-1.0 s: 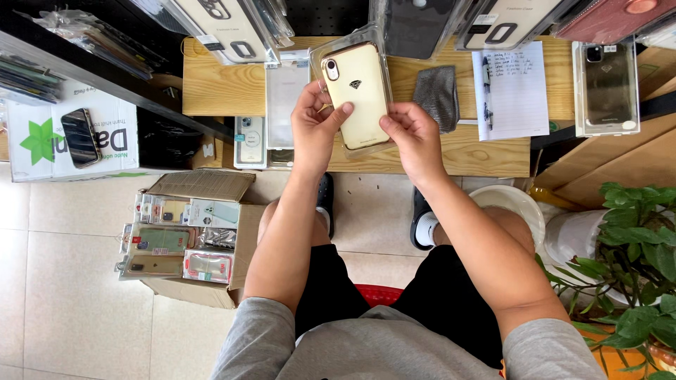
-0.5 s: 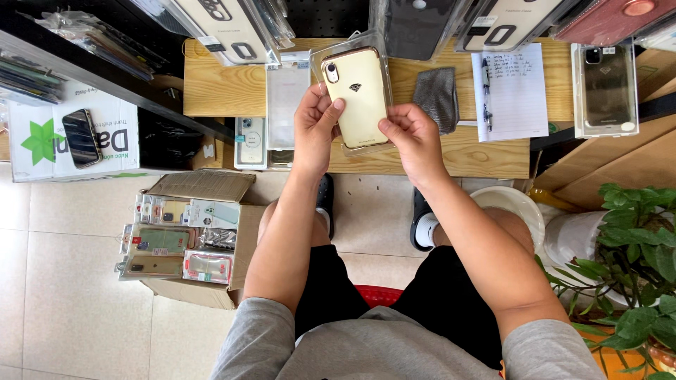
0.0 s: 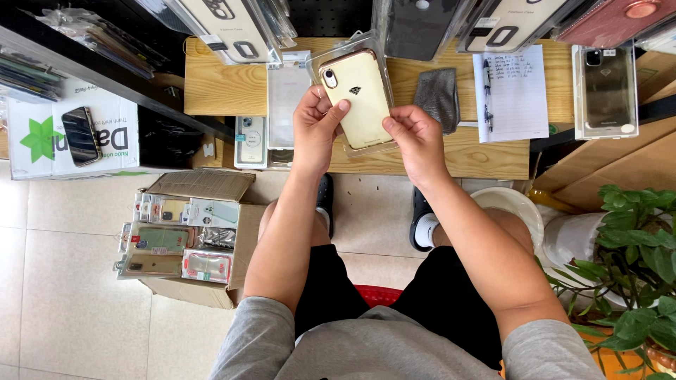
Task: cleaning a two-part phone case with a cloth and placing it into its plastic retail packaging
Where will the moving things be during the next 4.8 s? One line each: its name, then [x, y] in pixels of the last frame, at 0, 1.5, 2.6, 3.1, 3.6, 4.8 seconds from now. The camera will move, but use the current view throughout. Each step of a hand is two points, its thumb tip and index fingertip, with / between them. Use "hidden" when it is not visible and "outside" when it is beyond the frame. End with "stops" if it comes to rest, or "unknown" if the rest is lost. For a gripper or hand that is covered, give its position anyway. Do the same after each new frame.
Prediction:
cream and gold phone case in clear plastic tray: [357, 99] [390, 116] [383, 130] [390, 123] [406, 127] [361, 171]
clear plastic retail box with hang tab: [287, 102] [287, 102] [289, 101] [290, 96] [356, 114] [375, 129]
left hand: [345, 101]/[338, 94] [390, 136]/[380, 119] [306, 102]/[277, 89] [316, 123]/[266, 83] [359, 157]/[332, 87] [386, 162]/[351, 79]
right hand: [384, 118]/[387, 112] [396, 117]/[395, 112] [400, 120]/[404, 119] [403, 132]/[407, 120] [429, 124]/[428, 110] [400, 174]/[396, 155]

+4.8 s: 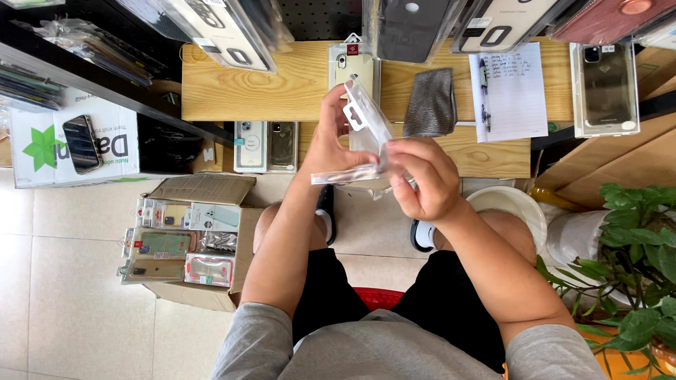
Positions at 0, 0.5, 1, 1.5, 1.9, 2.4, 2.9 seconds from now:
cream and gold phone case in clear plastic tray: [354, 174] [410, 132] [414, 115] [472, 80] [484, 67] [448, 80] [435, 88]
clear plastic retail box with hang tab: [368, 132] [356, 154] [359, 147] [361, 165] [372, 160] [382, 162] [378, 169]
left hand: [381, 165]/[344, 82] [365, 140]/[346, 103] [356, 116]/[320, 106] [354, 118]/[350, 109] [370, 138]/[380, 139] [382, 147]/[391, 147] [383, 143]/[359, 139]
right hand: [393, 177]/[389, 158] [434, 131]/[435, 123] [436, 117]/[437, 105] [496, 86]/[494, 69] [505, 79]/[507, 56] [466, 95]/[474, 61] [454, 97]/[464, 72]

